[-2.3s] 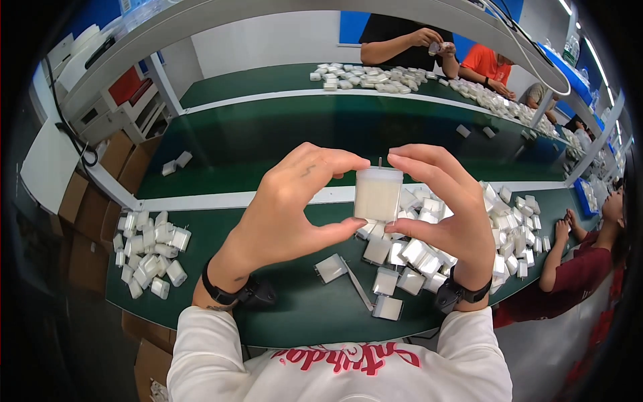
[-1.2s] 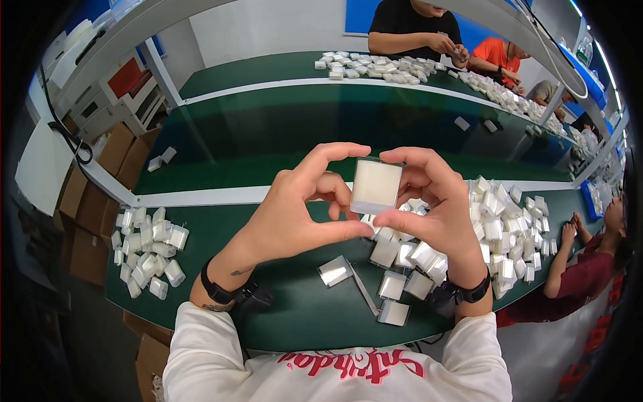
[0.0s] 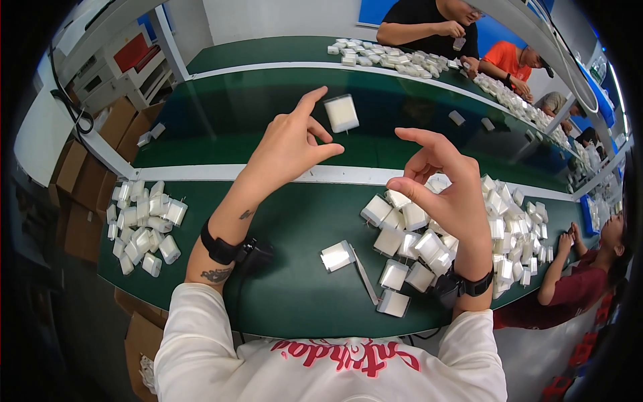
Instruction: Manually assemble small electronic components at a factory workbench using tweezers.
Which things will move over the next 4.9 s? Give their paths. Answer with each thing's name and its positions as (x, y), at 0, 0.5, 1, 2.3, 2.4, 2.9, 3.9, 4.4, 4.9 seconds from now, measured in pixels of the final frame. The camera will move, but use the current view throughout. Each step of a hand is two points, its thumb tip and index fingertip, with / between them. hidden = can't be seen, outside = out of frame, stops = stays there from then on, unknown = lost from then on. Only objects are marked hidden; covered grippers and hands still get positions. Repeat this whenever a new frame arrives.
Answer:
white plug charger: (342, 113) hidden hidden (266, 87) stops
white plug charger: hidden hidden hidden (402, 103) (402, 103) (402, 103) (402, 103) (395, 106) (383, 112)
left hand: (336, 147)/(327, 98) (290, 317)/(316, 288) (261, 353)/(260, 347) (267, 304)/(273, 295) (251, 318)/(258, 309) (266, 349)/(274, 341) (352, 167)/(351, 162) (391, 120)/(392, 99) (386, 131)/(387, 96)
right hand: (388, 186)/(398, 135) (417, 284)/(415, 259) (368, 343)/(383, 335) (382, 347)/(383, 337) (389, 352)/(390, 342) (401, 354)/(403, 338) (321, 301)/(310, 271) (317, 300)/(307, 276) (322, 298)/(312, 275)

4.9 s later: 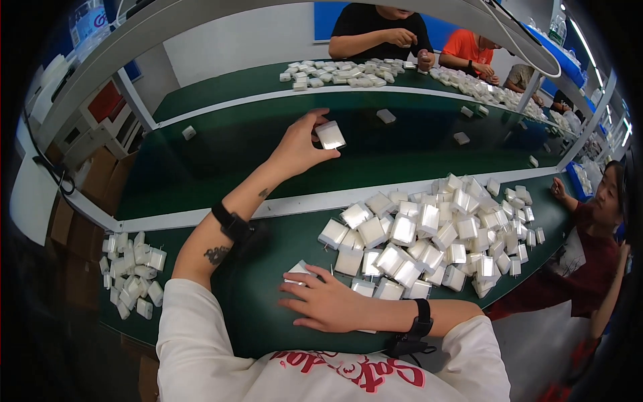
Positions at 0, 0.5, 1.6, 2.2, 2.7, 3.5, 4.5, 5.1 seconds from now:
white plug charger: (330, 135) (307, 197) (334, 225) (339, 221) (281, 171) (234, 170) stops
white plug charger: (386, 117) (386, 117) (386, 117) (386, 117) (386, 117) (334, 119) (333, 234) (331, 229)
left hand: (334, 153)/(330, 117) (301, 233)/(293, 165) (316, 241)/(321, 202) (325, 251)/(328, 196) (290, 185)/(271, 154) (336, 131)/(333, 108) (316, 250)/(322, 219) (323, 258)/(324, 204)
right hand: (297, 325)/(284, 304) (311, 293)/(312, 271) (333, 245)/(337, 197) (332, 256)/(345, 195) (337, 238)/(342, 196) (352, 247)/(353, 218) (336, 260)/(326, 213) (335, 257)/(339, 202)

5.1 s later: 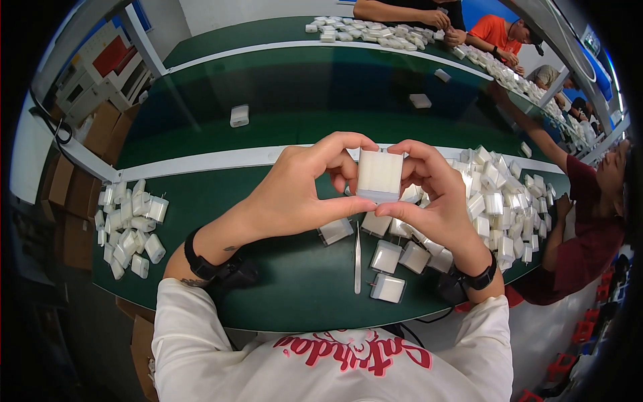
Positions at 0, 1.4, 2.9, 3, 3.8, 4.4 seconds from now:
white plug charger: (379, 176) (147, 149) stops
white plug charger: (420, 100) (402, 96) (351, 123) (346, 117) (345, 122) (363, 145)
metal tweezers: (358, 259) (358, 259) (358, 259) (358, 259) (402, 178) (423, 175)
left hand: (363, 209)/(371, 148) (404, 101)/(402, 86) (350, 158)/(331, 99) (349, 156)/(331, 97) (344, 127)/(327, 64) (357, 148)/(346, 106)
right hand: (376, 209)/(389, 147) (393, 196)/(398, 156) (376, 212)/(395, 194) (371, 226)/(392, 209) (396, 197)/(406, 181) (410, 176)/(421, 163)

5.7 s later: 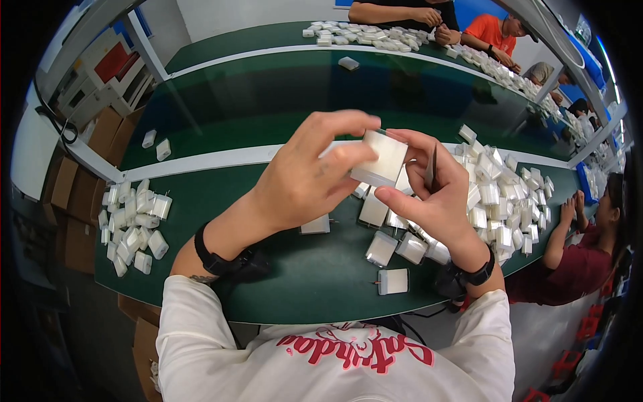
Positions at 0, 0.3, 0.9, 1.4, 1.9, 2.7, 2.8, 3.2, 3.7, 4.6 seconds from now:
white plug charger: (380, 159) (381, 165) (285, 118) (212, 131) stops
white plug charger: (349, 63) (349, 63) (349, 63) (327, 59) (388, 76) (434, 186) (429, 184) (429, 184) hidden hidden
white plug charger: (467, 133) (467, 133) (467, 133) (467, 133) (467, 133) (467, 133) (467, 133) (417, 124) (380, 145) (367, 136)
metal tweezers: (433, 167) (427, 175) (341, 202) (324, 258) (350, 245) stops
left hand: (355, 175)/(371, 147) (359, 196)/(375, 131) (289, 130)/(285, 100) (327, 72)/(312, 61) (350, 116)/(366, 73) (348, 173)/(372, 128) (345, 168)/(367, 124) (346, 167)/(363, 133) (367, 195)/(379, 121) (362, 180)/(374, 120)
right hand: (379, 193)/(393, 130) (377, 202)/(390, 135) (351, 213)/(342, 198) (348, 260)/(341, 252) (386, 175)/(398, 128) (437, 169)/(440, 166) (438, 156)/(443, 151) (419, 134)/(413, 116) (407, 166)/(389, 112) (368, 196)/(381, 113)

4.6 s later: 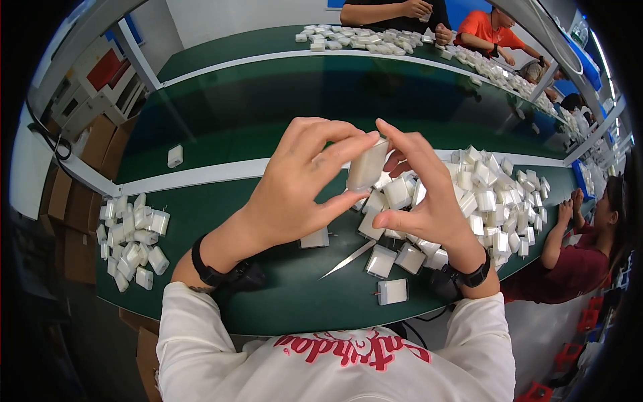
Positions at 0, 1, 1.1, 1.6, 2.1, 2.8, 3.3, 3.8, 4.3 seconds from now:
white plug charger: (368, 166) (374, 178) (374, 179) (375, 174) (377, 175) (329, 141) (348, 161) (350, 182) (351, 162)
metal tweezers: (350, 258) (350, 258) (350, 258) (350, 258) (350, 258) (350, 235) (412, 157) (406, 166) (409, 174)
left hand: (360, 198)/(373, 141) (360, 207)/(371, 121) (361, 210)/(367, 123) (366, 208)/(368, 138) (363, 204)/(370, 139) (328, 156)/(333, 103) (334, 174)/(348, 128) (337, 185)/(358, 151) (328, 175)/(342, 139)
right hand: (366, 216)/(379, 131) (366, 219)/(382, 151) (366, 219)/(383, 150) (372, 209)/(383, 135) (368, 210)/(386, 142) (368, 241)/(366, 230) (418, 165)/(419, 152) (420, 166)/(416, 156) (421, 182)/(422, 171)

